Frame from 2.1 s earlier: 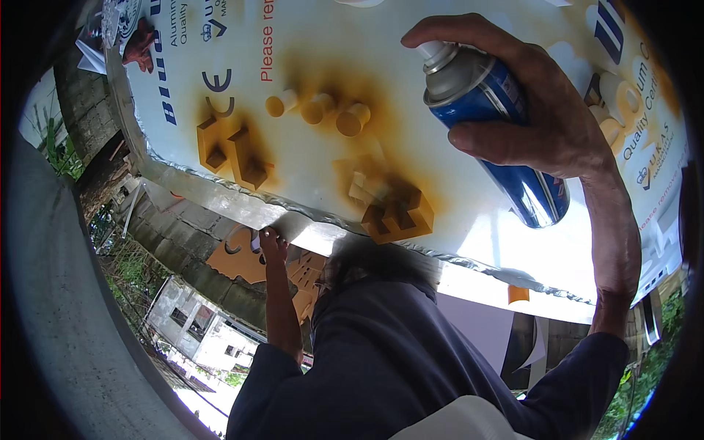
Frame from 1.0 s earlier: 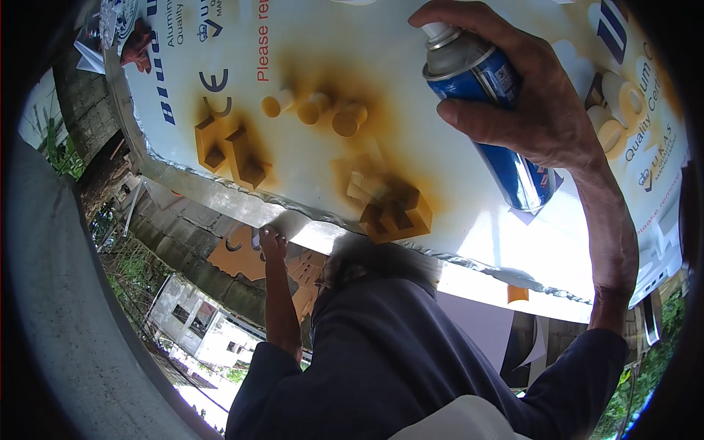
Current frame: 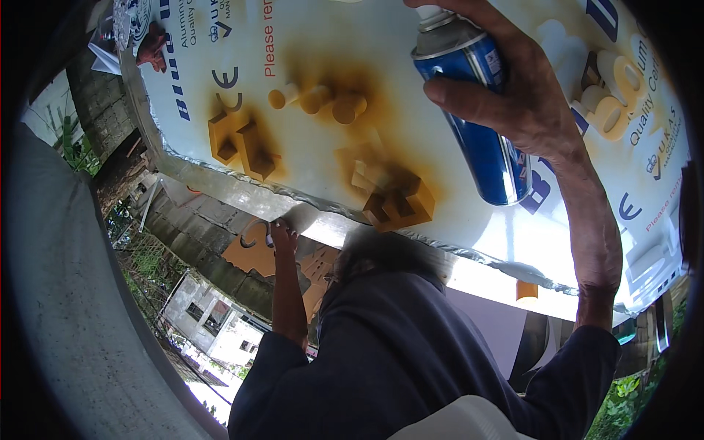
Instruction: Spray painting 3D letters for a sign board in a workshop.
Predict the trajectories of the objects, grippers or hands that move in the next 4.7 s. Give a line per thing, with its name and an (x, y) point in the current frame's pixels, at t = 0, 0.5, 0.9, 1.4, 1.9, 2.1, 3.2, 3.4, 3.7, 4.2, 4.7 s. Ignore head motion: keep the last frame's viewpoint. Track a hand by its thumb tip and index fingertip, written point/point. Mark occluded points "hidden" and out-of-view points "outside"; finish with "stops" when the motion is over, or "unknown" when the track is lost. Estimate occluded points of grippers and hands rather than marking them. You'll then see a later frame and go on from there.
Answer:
blue spray paint can: (475, 104) (459, 106) (458, 115) (451, 104) (480, 123) (479, 142) (439, 263) (496, 288) (454, 326) (335, 254) (320, 224)
left hand: (285, 220)/(278, 216) (281, 218)/(279, 217) (290, 218)/(281, 211) (283, 219)/(279, 217) (281, 220)/(277, 219) (286, 221)/(277, 215) (278, 204)/(282, 199) (270, 207)/(280, 204) (246, 207)/(257, 204) (214, 181)/(222, 180) (220, 180)/(225, 184)
right hand: (431, 91)/outside (412, 104)/(391, 7) (410, 117)/(386, 14) (404, 97)/(384, 11) (442, 123)/(429, 28) (446, 134)/(437, 56) (444, 255)/(506, 201) (557, 317)/(592, 265) (487, 370)/(520, 298) (339, 268)/(401, 255) (326, 226)/(380, 224)

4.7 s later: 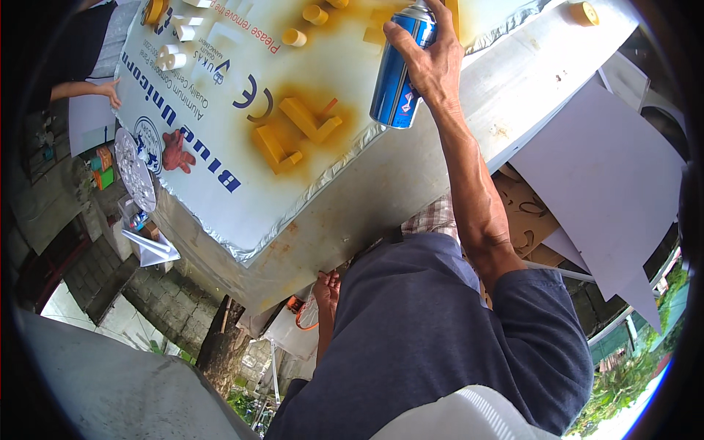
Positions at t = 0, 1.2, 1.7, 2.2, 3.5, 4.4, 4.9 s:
blue spray paint can: (404, 66) (394, 87) (452, 92) (394, 96) (382, 93) (441, 92) (426, 90)
right hand: (393, 24)/outside (383, 61)/(420, 22) (478, 74)/(478, 40) (387, 53)/(430, 20) (373, 63)/(405, 29) (453, 78)/(454, 39) (439, 51)/(433, 5)

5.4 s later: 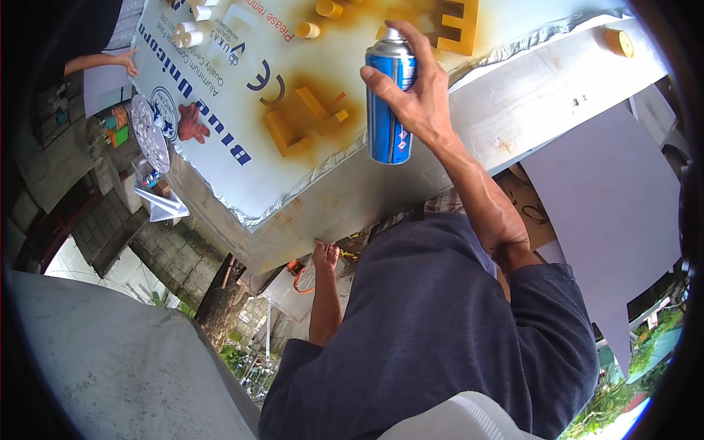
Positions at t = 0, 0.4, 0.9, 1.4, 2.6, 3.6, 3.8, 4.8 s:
blue spray paint can: (391, 99) (376, 85) (388, 87) (394, 89) (377, 106) (508, 160) (469, 200) (474, 184)
left hand: (314, 237)/(324, 238) (314, 238)/(321, 239) (313, 239)/(321, 240) (311, 239)/(320, 241) (315, 239)/(319, 236) (308, 248)/(313, 249) (292, 251)/(297, 243) (320, 243)/(326, 244)
right hand: (367, 75)/(392, 28) (352, 62)/(378, 16) (364, 64)/(387, 18) (371, 68)/(394, 26) (356, 87)/(379, 42) (533, 165)/(547, 103) (493, 213)/(486, 123) (508, 259)/outside

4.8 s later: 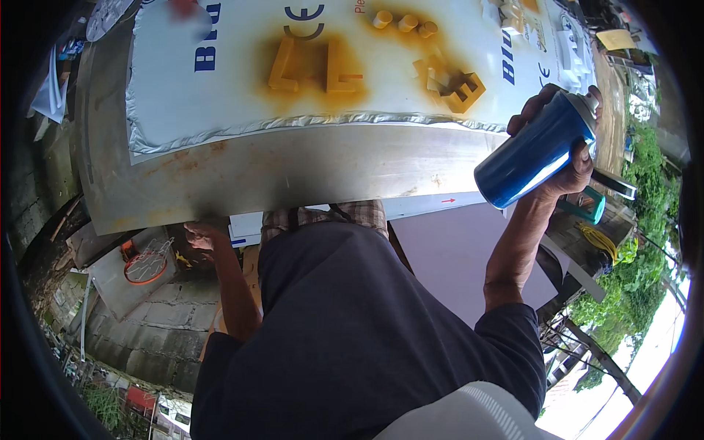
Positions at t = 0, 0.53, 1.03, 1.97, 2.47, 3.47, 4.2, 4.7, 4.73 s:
blue spray paint can: (539, 148) (571, 65) (542, 12) outside outside outside outside stops
left hand: (189, 221)/(191, 226) (215, 220)/(215, 225) (312, 213)/(310, 216) (314, 233)/(305, 238) (310, 228)/(301, 234) stops
right hand: (581, 152)/(579, 86) (593, 55)/outside (567, 3)/outside outside outside outside outside stops

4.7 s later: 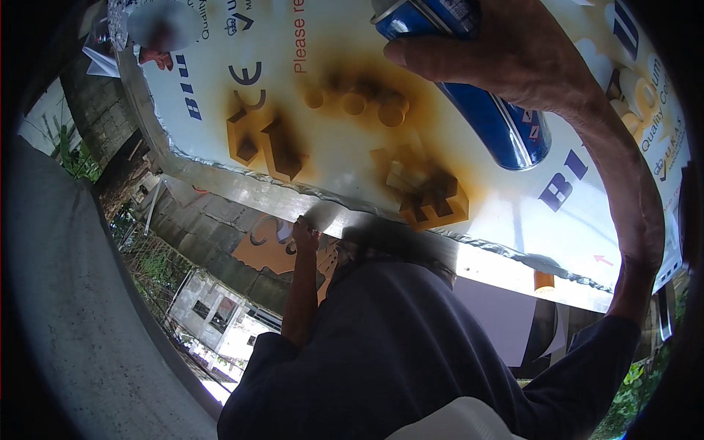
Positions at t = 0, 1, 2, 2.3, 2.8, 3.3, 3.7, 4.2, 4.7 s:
blue spray paint can: (468, 68) (464, 116) (559, 173) (633, 383) (439, 356) (320, 309) (312, 313) (244, 267) (267, 213)
left hand: (308, 219)/(304, 215) (310, 218)/(303, 213) (308, 212)/(306, 209) (300, 201)/(307, 200) (302, 206)/(312, 208) (218, 182)/(224, 176) (190, 172)/(187, 165) (158, 115)/(155, 108) (165, 110)/(160, 104)
right hand: (412, 73)/outside (412, 103)/(378, 7) (534, 134)/outside unknown

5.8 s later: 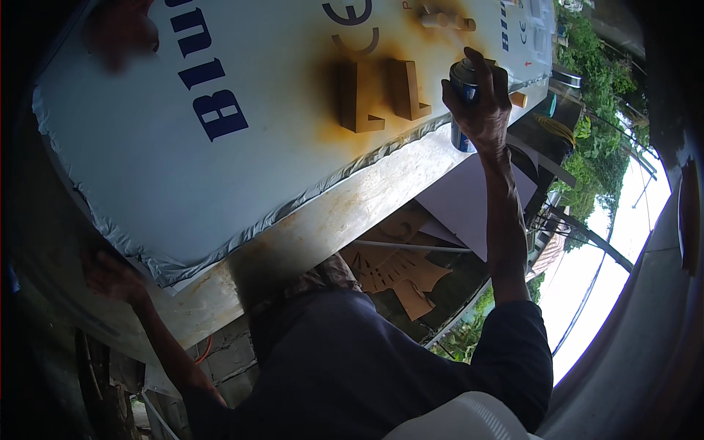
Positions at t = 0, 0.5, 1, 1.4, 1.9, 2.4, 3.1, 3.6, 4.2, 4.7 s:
blue spray paint can: (465, 101) (453, 109) (450, 106) (445, 98) (448, 94) (448, 107) (463, 114) (466, 115) (486, 138) (503, 228)
right hand: (448, 83)/(468, 50) (437, 96)/(452, 60) (432, 89)/(444, 54) (428, 81)/(439, 44) (431, 76)/(441, 38) (431, 89)/(441, 54) (447, 97)/(466, 68) (451, 98)/(471, 69) (488, 126)/(525, 107) (537, 230)/(522, 198)

